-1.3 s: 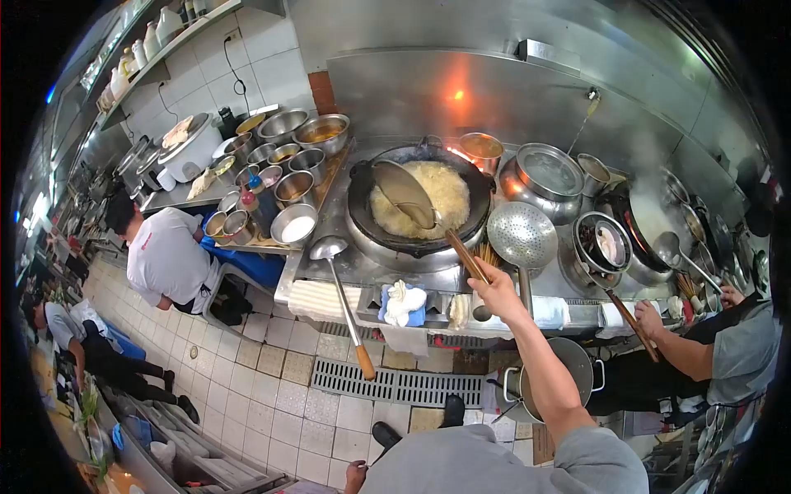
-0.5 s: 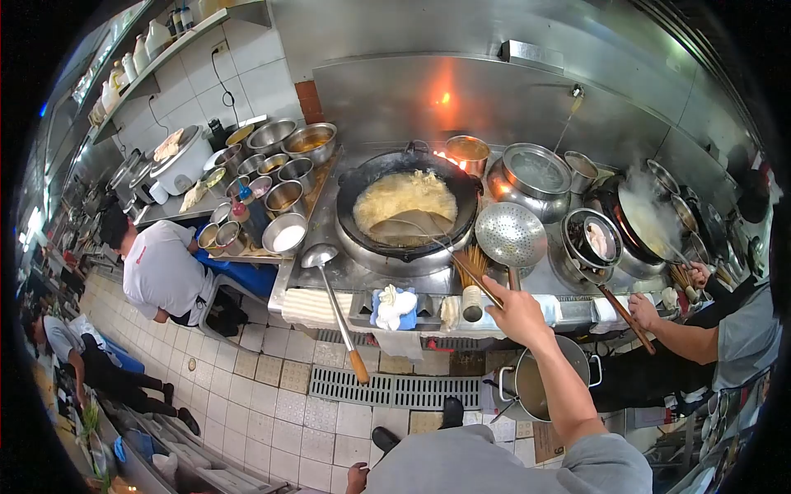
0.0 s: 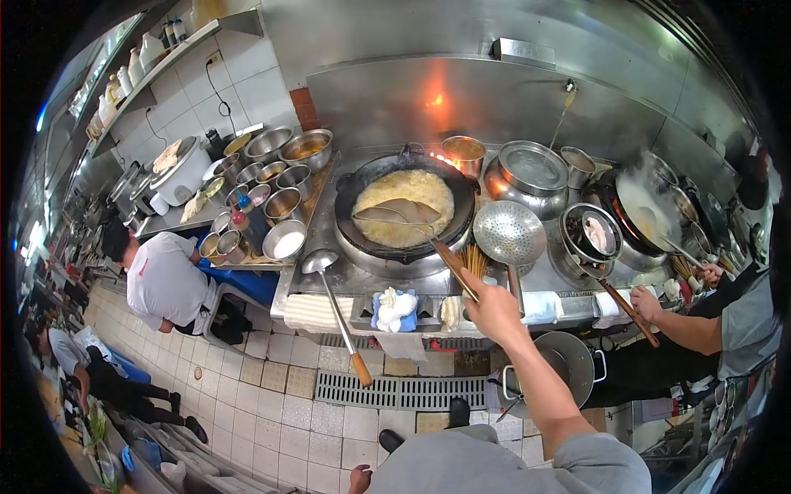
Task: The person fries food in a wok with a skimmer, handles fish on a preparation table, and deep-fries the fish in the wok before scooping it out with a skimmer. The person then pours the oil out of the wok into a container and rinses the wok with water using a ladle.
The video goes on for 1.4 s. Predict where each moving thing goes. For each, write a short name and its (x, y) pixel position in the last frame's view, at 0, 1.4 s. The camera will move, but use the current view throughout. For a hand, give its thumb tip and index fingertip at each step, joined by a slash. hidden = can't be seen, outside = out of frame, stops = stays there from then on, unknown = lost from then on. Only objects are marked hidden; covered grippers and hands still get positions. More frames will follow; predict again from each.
mesh skimmer with wooden handle: (414, 222) (429, 183)
right hand: (467, 300)/(467, 271) (478, 235)/(470, 215)

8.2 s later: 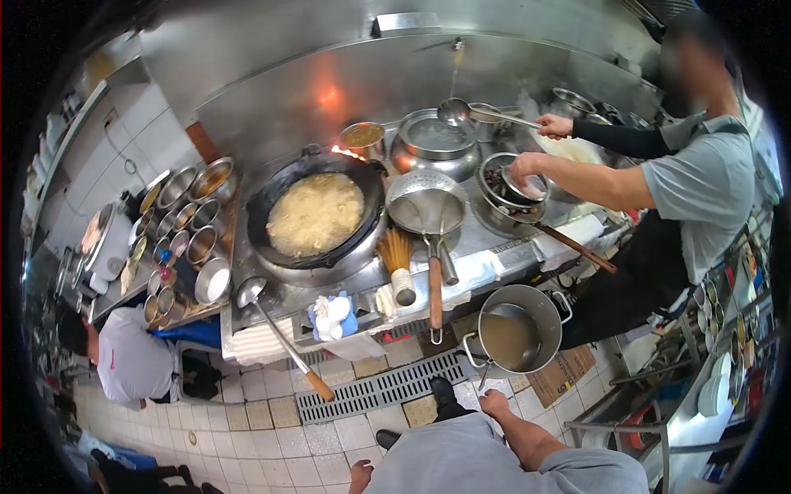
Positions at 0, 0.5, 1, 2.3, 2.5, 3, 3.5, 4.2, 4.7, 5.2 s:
right hand: (481, 398)/(486, 396) (481, 392)/(484, 388) (479, 389)/(482, 389) (469, 385)/(472, 386) (467, 385)/(470, 386) (465, 385)/(469, 384) (464, 384)/(467, 383) (459, 382)/(463, 380) (463, 384)/(469, 382) (464, 387)/(468, 385)

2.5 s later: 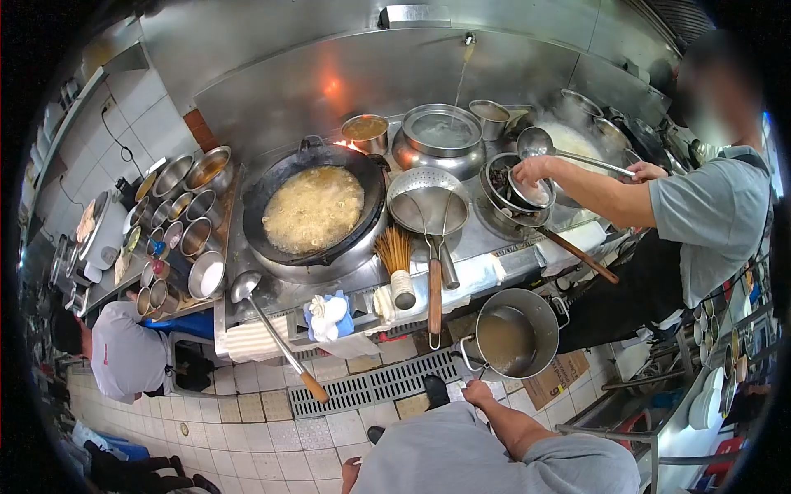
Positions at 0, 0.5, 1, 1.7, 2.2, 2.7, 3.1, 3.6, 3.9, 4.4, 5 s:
mesh skimmer with wooden handle: (431, 227) (431, 227) (431, 227) (431, 227) (431, 227) (431, 227) (431, 227) (431, 227) (432, 230) (371, 171) (304, 207)
left hand: (361, 462)/(359, 457) (365, 463)/(362, 459) (365, 464)/(362, 459) (365, 463)/(361, 458) (367, 464)/(363, 458) (368, 463)/(366, 457) (368, 462)/(364, 457) (368, 465)/(364, 460) (369, 471)/(364, 464) (374, 477)/(369, 472) (373, 476)/(368, 471)
right hand: (463, 389)/(465, 390) (461, 390)/(464, 388) (459, 388)/(462, 387) (456, 388)/(460, 385) (459, 388)/(464, 385) (459, 391)/(463, 389) (459, 392)/(464, 389) (455, 384)/(459, 382) (440, 326)/(439, 330) (414, 308)/(414, 296) (359, 272)/(358, 248)

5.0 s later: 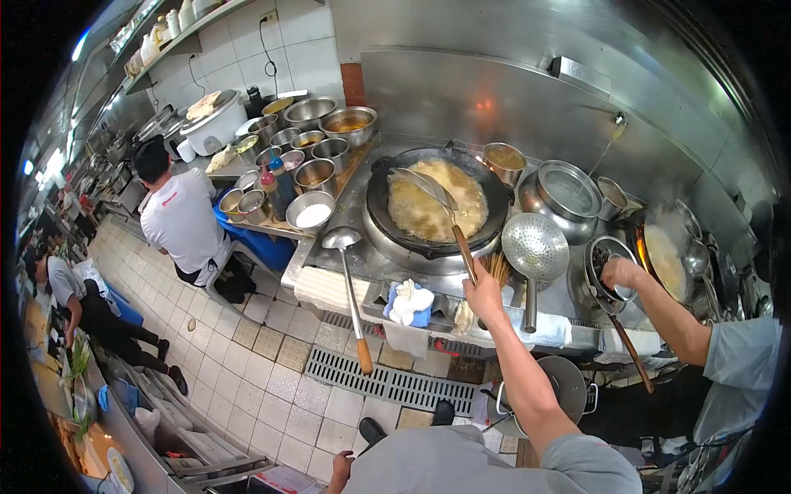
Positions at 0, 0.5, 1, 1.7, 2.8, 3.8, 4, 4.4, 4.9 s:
mesh skimmer with wooden handle: (435, 200) (466, 177) (461, 183) (454, 179) (444, 193) (489, 172) (479, 190) (458, 210) (457, 208)
right hand: (470, 279)/(477, 258) (494, 242)/(500, 225) (494, 256)/(498, 239) (486, 250)/(495, 229) (482, 255)/(487, 232) (498, 237)/(496, 236) (492, 243)/(490, 246) (474, 250)/(478, 259) (479, 255)/(482, 267)

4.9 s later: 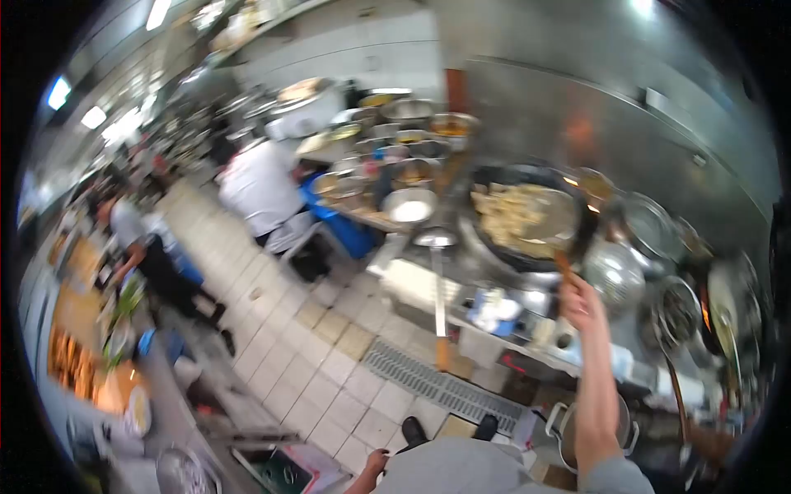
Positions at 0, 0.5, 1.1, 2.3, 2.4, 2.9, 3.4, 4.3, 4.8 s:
mesh skimmer with wooden handle: (551, 227) (563, 239) (550, 229) (535, 233) (536, 228) (535, 222) (547, 217) (553, 209) (570, 220)
left hand: (391, 456)/(388, 450) (397, 452)/(395, 445) (395, 449)/(395, 440) (395, 446)/(396, 440) (396, 445)/(397, 438) (394, 450)/(393, 446) (390, 458)/(390, 452) (395, 451)/(394, 444) (392, 443)/(396, 435)
right hand: (572, 275)/(574, 287) (583, 319)/(583, 326) (588, 333)/(597, 310) (558, 316)/(570, 294) (561, 313)/(572, 291) (559, 310)/(569, 286) (553, 284)/(560, 265) (586, 271)/(589, 249) (590, 303)/(601, 286)

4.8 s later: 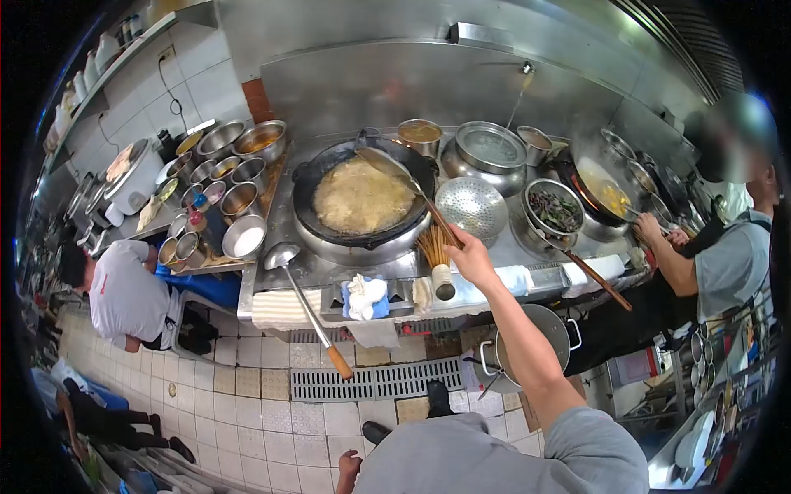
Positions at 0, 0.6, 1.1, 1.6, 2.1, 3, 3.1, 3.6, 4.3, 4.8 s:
mesh skimmer with wooden handle: (400, 177) (463, 223) (472, 231) (472, 231) (472, 231) (472, 231) (472, 231) (472, 231) hidden hidden
left hand: (359, 460)/(357, 450) (376, 422)/(377, 419) (431, 350)/(429, 342) (419, 336)/(417, 333) (425, 335)/(422, 331) (433, 335)/(428, 336) (433, 338)/(428, 334) (395, 442)/(392, 443) outside outside
right hand: (448, 247)/(453, 226) (462, 305)/(478, 287) (498, 379)/(506, 366) (523, 435)/(527, 435) (513, 442)/(511, 441) (533, 416)/(525, 417) (534, 414)/(527, 414) (473, 399)/(469, 392) (446, 413)/(446, 412) (429, 450)/(431, 443)

